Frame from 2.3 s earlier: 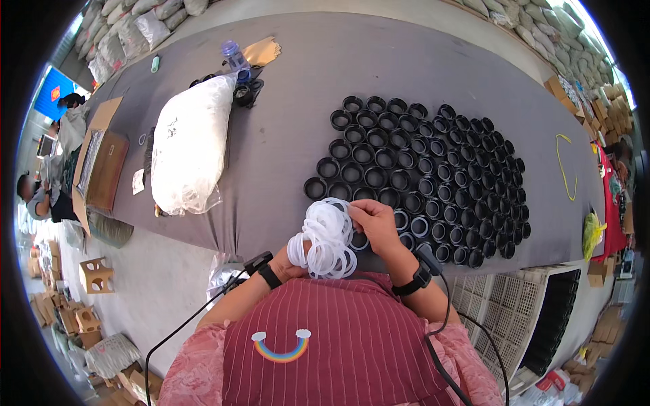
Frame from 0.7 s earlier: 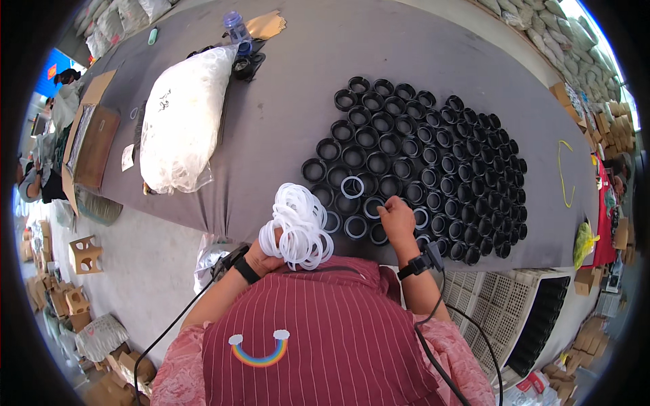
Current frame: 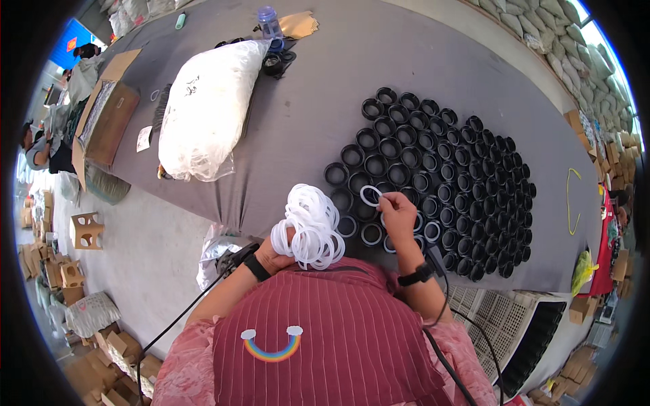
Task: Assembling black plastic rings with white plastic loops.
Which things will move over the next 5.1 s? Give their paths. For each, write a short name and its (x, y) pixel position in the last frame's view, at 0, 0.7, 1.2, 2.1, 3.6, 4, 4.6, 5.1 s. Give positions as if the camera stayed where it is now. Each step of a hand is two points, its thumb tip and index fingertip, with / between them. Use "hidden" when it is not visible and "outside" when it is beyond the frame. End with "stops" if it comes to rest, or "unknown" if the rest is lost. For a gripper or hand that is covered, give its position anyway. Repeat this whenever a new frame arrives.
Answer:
bundle of white plastic loops: (310, 227) (316, 228) (316, 227) (318, 225) (311, 224) (298, 226) (289, 230) (296, 226)
white plastic loop: (371, 196) (345, 228) (345, 232) (346, 229) (367, 226) (370, 212) (365, 209) (363, 210)
left hand: (310, 241)/(317, 219) (319, 245)/(328, 220) (319, 244)/(330, 221) (317, 240)/(329, 222) (307, 216)/(322, 213) (290, 222)/(303, 215) (281, 232)/(295, 221) (295, 241)/(301, 221)
right hand: (380, 201)/(381, 198) (358, 225)/(356, 223) (356, 232)/(352, 232) (353, 233)/(351, 236) (378, 226)/(375, 226) (379, 214)/(377, 211) (374, 210)/(373, 206) (369, 208)/(372, 206)

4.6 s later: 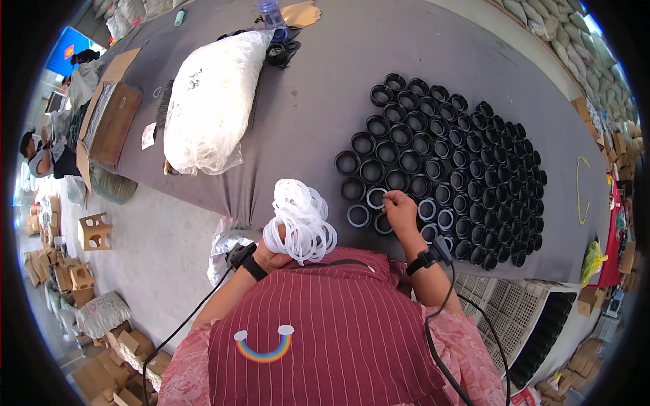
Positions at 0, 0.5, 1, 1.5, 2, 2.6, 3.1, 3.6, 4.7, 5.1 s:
white plastic loop: hidden hidden (345, 229) (360, 188) (353, 190) stops
white plastic loop: hidden hidden hidden hidden hidden hidden (323, 223) (349, 162) hidden hidden
white plastic loop: hidden hidden hidden hidden hidden hidden hidden hidden (297, 192) (321, 149)
left hand: (292, 223)/(306, 212) (308, 232)/(313, 212) (302, 219)/(316, 209) (294, 234)/(304, 218) (298, 238)/(302, 224) (293, 226)/(307, 210) (301, 220)/(313, 208) (284, 227)/(298, 218) stops
right hand: (387, 199)/(386, 195) (382, 197)/(384, 195) (359, 218)/(360, 223) (372, 185)/(372, 189) (363, 181)/(366, 182) (325, 220)/(328, 211) (334, 215)/(335, 213) (361, 161)/(360, 161) (303, 185)/(303, 184) (333, 150)/(335, 148)

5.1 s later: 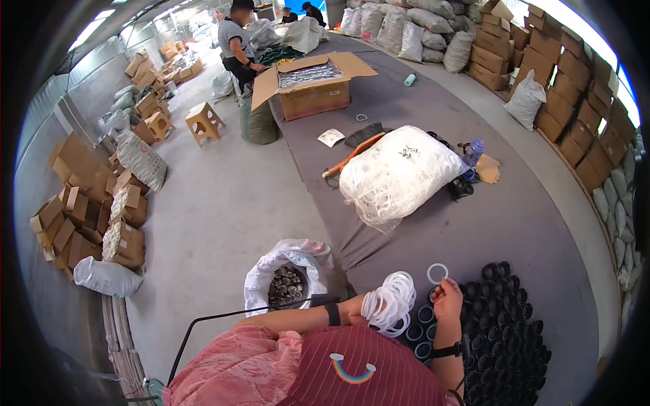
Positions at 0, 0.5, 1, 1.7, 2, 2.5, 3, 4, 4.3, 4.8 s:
bundle of white plastic loops: (390, 302) (389, 301) (395, 306) (404, 311) (412, 318) (406, 317) (405, 316) (421, 337) (421, 336) (407, 320)
white plastic loop: (438, 273) (461, 307) (446, 311) stops
white plastic loop: hidden hidden hidden (426, 298) (448, 306) (453, 330) stops
white plastic loop: hidden hidden hidden hidden hidden hidden hidden (462, 333) (473, 344) (458, 343)
left hand: (385, 294)/(397, 298) (385, 297)/(397, 298) (392, 305)/(401, 303) (404, 300)/(414, 309) (412, 312)/(421, 314) (404, 310)/(413, 312) (405, 308)/(413, 312) (422, 324)/(430, 331) (421, 332)/(430, 331) (406, 333)/(415, 324)
right hand: (445, 280)/(447, 280) (464, 315)/(465, 313) (450, 316)/(450, 315) (435, 299)/(437, 295) (458, 311)/(457, 309) (459, 336)/(458, 336) (458, 333)/(457, 334) (471, 338)/(469, 338) (477, 348)/(476, 347) (464, 348)/(466, 347)

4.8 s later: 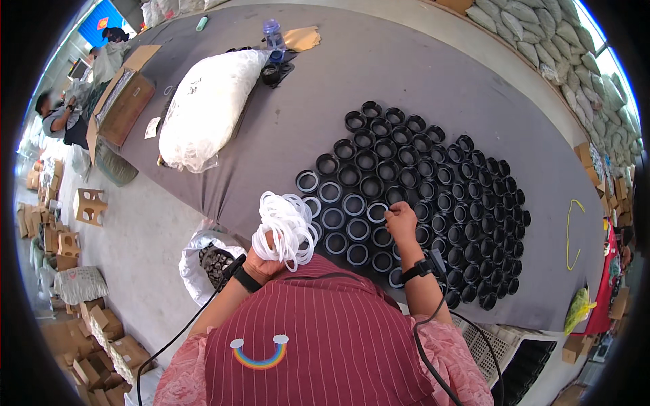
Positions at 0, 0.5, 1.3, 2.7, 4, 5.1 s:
bundle of white plastic loops: (284, 229) (262, 232) (248, 229) (252, 207) (260, 205) (269, 206)
white plastic loop: hidden hidden (326, 201) (333, 169) (324, 163) (325, 164)
left hand: (293, 243)/(298, 228) (247, 228)/(263, 219) (236, 223)/(249, 218) (245, 206)/(258, 199) (251, 202)/(269, 195) (262, 199)/(275, 196)
right hand: (389, 212)/(391, 209) (325, 204)/(330, 199) (329, 195)/(334, 193) (341, 170)/(344, 167) (321, 171)/(324, 168) (358, 153)/(357, 155)

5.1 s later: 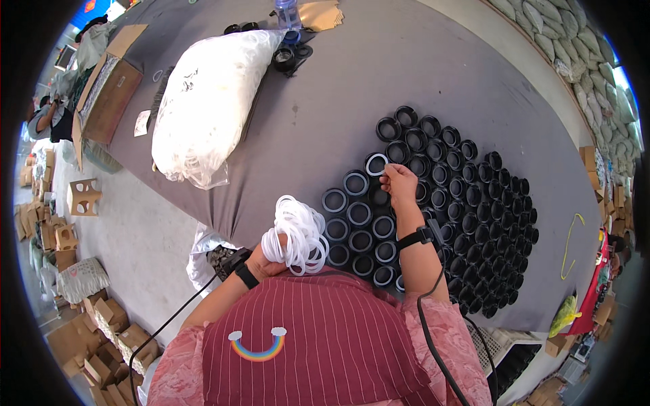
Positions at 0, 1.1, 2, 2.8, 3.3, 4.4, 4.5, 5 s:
white plastic loop: hidden (330, 226) (373, 192) (400, 182) (396, 178) stops
left hand: (288, 228)/(301, 223) (300, 244)/(313, 227) (305, 233)/(316, 222) (295, 227)/(309, 223) (292, 229)/(307, 223) (303, 242)/(312, 228) (304, 244)/(311, 229) (300, 240)/(310, 227)
right hand: (388, 165)/(387, 167) (344, 220)/(342, 222) (388, 199)/(384, 199) (412, 184)/(411, 183) (404, 181)/(404, 178) (393, 200)/(390, 201) (393, 198)/(390, 198) (389, 196)/(392, 194)

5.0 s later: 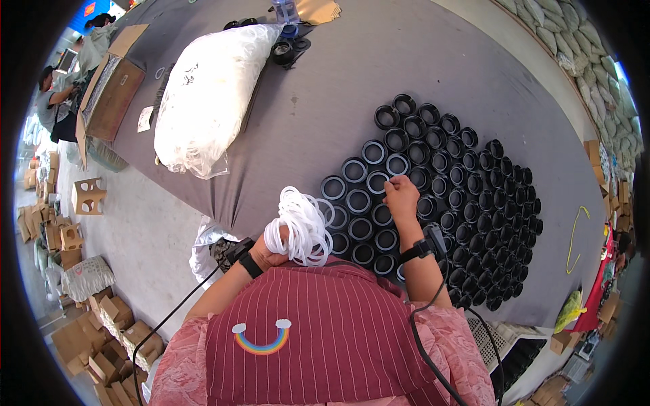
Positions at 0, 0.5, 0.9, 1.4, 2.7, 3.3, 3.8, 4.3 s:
bundle of white plastic loops: (299, 226) (305, 227) (300, 233) (299, 246) (340, 251) (343, 245) (345, 242) (344, 238)
white plastic loop: hidden (329, 214) (400, 196) (399, 189) (403, 197) stops
white plastic loop: hidden hidden hidden hidden (362, 291) (377, 286) (416, 230) (418, 177)
left hand: (297, 227)/(309, 214) (307, 236)/(316, 219) (301, 233)/(311, 218) (297, 248)/(309, 233) (335, 250)/(344, 240) (338, 242)/(349, 235) (340, 236)/(351, 230) (337, 235)/(348, 230)
right hand: (389, 184)/(391, 183) (338, 210)/(335, 209) (409, 204)/(406, 202) (408, 194)/(407, 191) (368, 279)/(373, 260) (385, 276)/(382, 267) (427, 226)/(424, 224) (426, 177)/(424, 176)

